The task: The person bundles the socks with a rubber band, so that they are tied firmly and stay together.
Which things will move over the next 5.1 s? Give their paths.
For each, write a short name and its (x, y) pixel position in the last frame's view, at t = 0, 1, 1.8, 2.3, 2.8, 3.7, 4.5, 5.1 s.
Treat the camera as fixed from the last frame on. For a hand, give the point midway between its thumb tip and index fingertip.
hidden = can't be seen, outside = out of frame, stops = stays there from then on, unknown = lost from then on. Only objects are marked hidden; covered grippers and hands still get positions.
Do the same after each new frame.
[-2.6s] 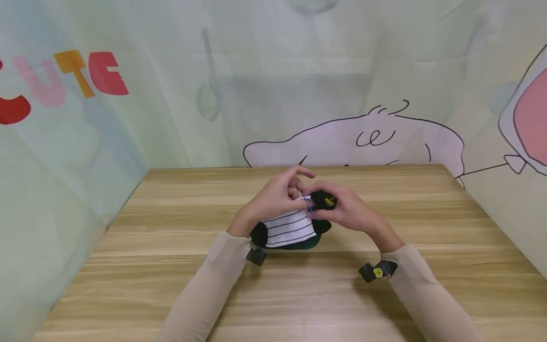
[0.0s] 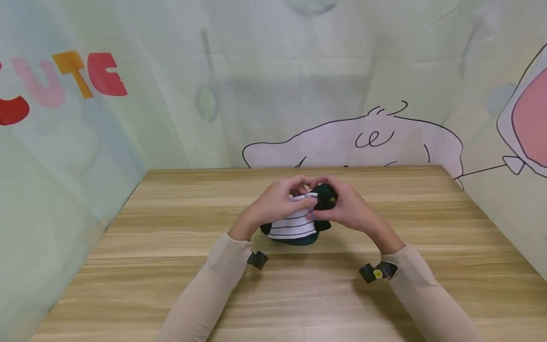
stack of striped white and dark green socks: (297, 219) (296, 209) (289, 199) (288, 197) (276, 186) (272, 185) (276, 186) (273, 181)
blue rubber band: (311, 211) (313, 201) (314, 191) (314, 189) (305, 180) (300, 193) (315, 190) (309, 183)
left hand: (306, 193) (296, 179) (289, 171) (286, 168) (268, 155) (264, 154) (266, 154) (260, 150)
right hand: (299, 201) (305, 187) (311, 177) (307, 180) (309, 183) (307, 211) (315, 204) (325, 185)

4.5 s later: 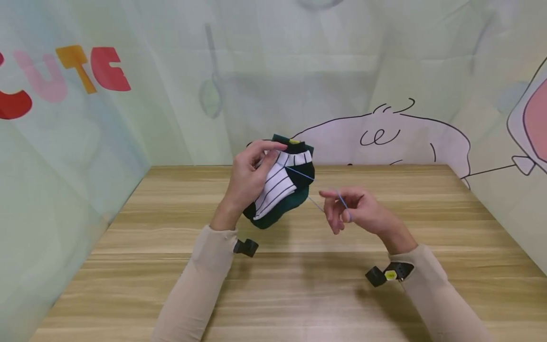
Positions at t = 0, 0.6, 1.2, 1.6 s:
stack of striped white and dark green socks: (279, 184) (277, 179) (270, 175) (280, 178)
blue rubber band: (320, 189) (314, 182) (322, 175) (345, 175)
left hand: (270, 151) (264, 148) (254, 144) (264, 149)
right hand: (320, 203) (331, 184) (346, 194) (361, 158)

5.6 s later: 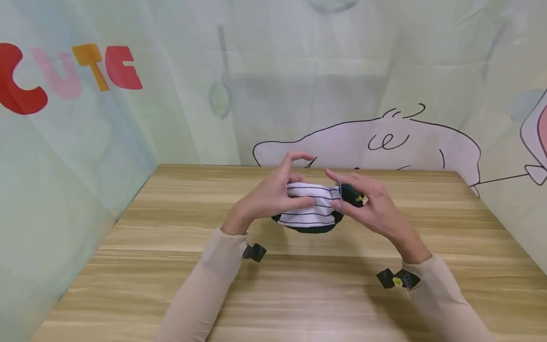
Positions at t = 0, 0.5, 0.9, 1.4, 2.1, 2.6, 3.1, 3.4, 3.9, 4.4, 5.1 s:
stack of striped white and dark green socks: (314, 206) (307, 204) (307, 206) (308, 208) (311, 209) (310, 209) (308, 214) (303, 228) (300, 235) stops
blue rubber band: (339, 195) (326, 200) (325, 206) (328, 211) (337, 205) (345, 204) (339, 209) (332, 224) (328, 233) stops
left hand: (303, 179) (299, 178) (299, 179) (301, 180) (299, 182) (287, 187) (279, 196) (277, 208) (276, 215) (275, 220) (272, 219)
right hand: (319, 188) (312, 196) (309, 203) (315, 209) (325, 200) (333, 195) (326, 198) (319, 213) (314, 223) stops

